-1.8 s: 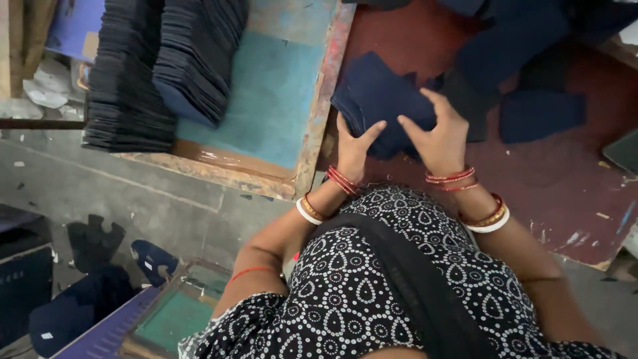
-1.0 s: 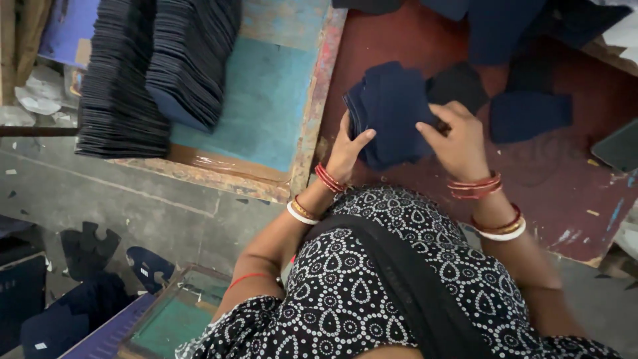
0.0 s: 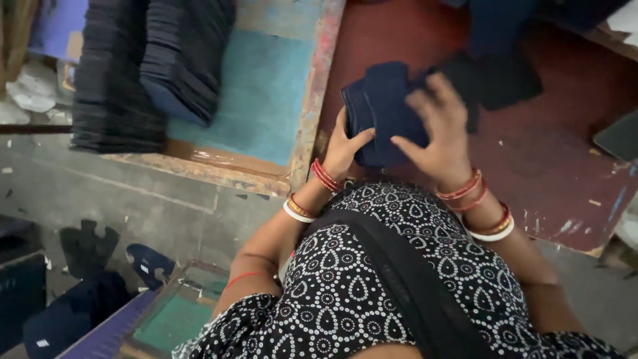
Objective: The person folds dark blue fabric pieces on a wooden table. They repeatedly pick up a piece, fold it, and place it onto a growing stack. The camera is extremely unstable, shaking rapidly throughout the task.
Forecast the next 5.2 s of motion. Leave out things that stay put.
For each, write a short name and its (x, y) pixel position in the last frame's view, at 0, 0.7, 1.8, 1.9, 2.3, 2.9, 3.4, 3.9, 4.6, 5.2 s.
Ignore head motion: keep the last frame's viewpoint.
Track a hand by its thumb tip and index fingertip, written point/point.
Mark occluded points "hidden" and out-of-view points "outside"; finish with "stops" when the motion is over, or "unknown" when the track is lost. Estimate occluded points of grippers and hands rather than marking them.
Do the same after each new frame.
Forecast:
stack of navy fabric pieces: (384, 115) (376, 108) (370, 102) (367, 101) (292, 75) (354, 115) (359, 119) (362, 118) (363, 120) (353, 116)
dark fabric piece with black backing: (508, 82) (505, 75) (371, 90) (367, 91) hidden hidden hidden hidden hidden hidden
dark fabric piece with black backing: (461, 82) (461, 82) (461, 82) (461, 82) (459, 88) (477, 89) (477, 89) (465, 88) (456, 135) (451, 114)
navy fabric piece: hidden hidden hidden hidden (380, 111) (400, 69) (390, 67) stops
left hand: (374, 133)/(353, 102) (366, 126)/(344, 101) (367, 120)/(343, 97) (368, 120)/(343, 97) (289, 100)/(269, 79) (344, 130)/(329, 106) (347, 124)/(337, 106) (354, 128)/(333, 105) (354, 131)/(336, 109) (358, 128)/(328, 107)
right hand: (397, 138)/(412, 101) (503, 88)/(545, 56) (382, 123)/(377, 111) (386, 126)/(374, 113) (395, 123)/(393, 90) (396, 111)/(395, 77) (401, 145)/(371, 140) (471, 117)/(477, 74) (477, 143)/(460, 111) (380, 134)/(384, 110)

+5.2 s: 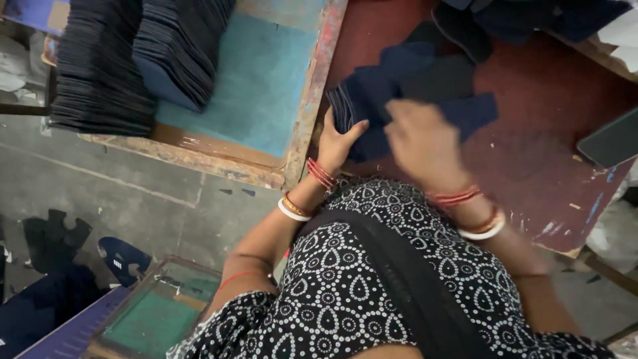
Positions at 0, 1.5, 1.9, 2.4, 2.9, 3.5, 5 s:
stack of navy fabric pieces: (361, 112) (370, 113) (370, 113) (366, 116) (367, 116) (367, 119) (405, 89)
dark fabric piece with black backing: (437, 80) (447, 79) (424, 84) (419, 83) hidden hidden hidden
navy fabric piece: (407, 60) (407, 60) (407, 60) (407, 60) (416, 84) (438, 93) (499, 115)
left hand: (365, 124)/(335, 101) (365, 126)/(329, 98) (363, 123)/(330, 97) (358, 127)/(327, 98) (359, 128)/(325, 101) (359, 132)/(325, 105) (402, 134)/(373, 49)
right hand: (392, 130)/(398, 105) (402, 109)/(404, 79) (494, 81)/(497, 64) (430, 97)/(442, 79) (448, 97)/(441, 61) (449, 65)/(432, 59) (415, 135)/(441, 60)

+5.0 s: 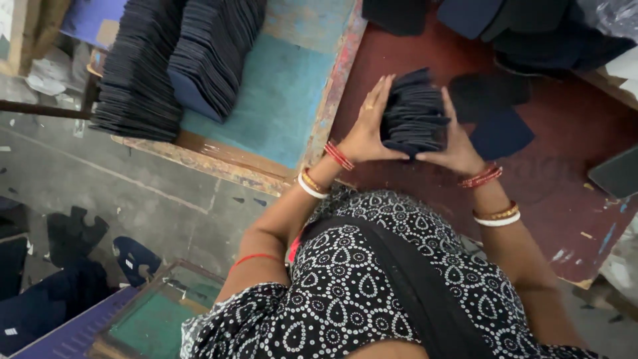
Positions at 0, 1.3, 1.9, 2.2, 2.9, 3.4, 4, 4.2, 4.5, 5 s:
stack of navy fabric pieces: (413, 115) (405, 118) (409, 115) (410, 113) (408, 97) (432, 93) (417, 117) (399, 127) (322, 133) (231, 102)
left hand: (407, 156)/(385, 77) (418, 163)/(391, 80) (411, 154)/(386, 81) (417, 158)/(390, 81) (412, 136)/(386, 62) (419, 146)/(411, 68) (405, 158)/(393, 93) (388, 168)/(374, 102) (326, 180)/(294, 117) (242, 149)/(232, 144)
right hand: (420, 158)/(447, 91) (439, 115)/(431, 70) (436, 118)/(434, 79) (443, 107)/(438, 66) (405, 146)/(434, 70) (429, 148)/(456, 74) (426, 159)/(434, 91) (410, 164)/(418, 98) (341, 167)/(341, 99) (247, 130)/(260, 72)

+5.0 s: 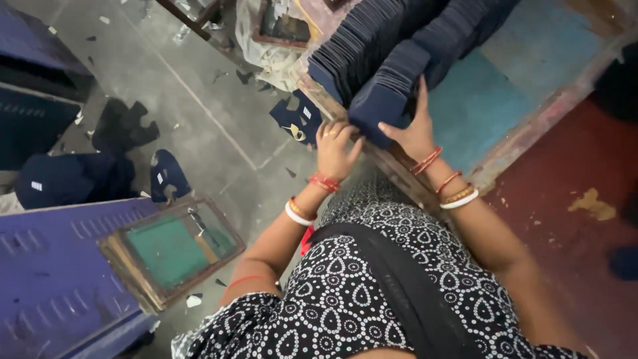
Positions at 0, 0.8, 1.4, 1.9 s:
navy fabric piece: (625, 262) (625, 262) (625, 262) (622, 206)
left hand: (363, 138)/(356, 128) (346, 160)/(338, 153) (467, 90)/(456, 39) (551, 225)/(544, 208)
right hand: (380, 123)/(425, 72) (469, 180)/(478, 168) (581, 243)/(587, 238) (602, 211)/(636, 208)

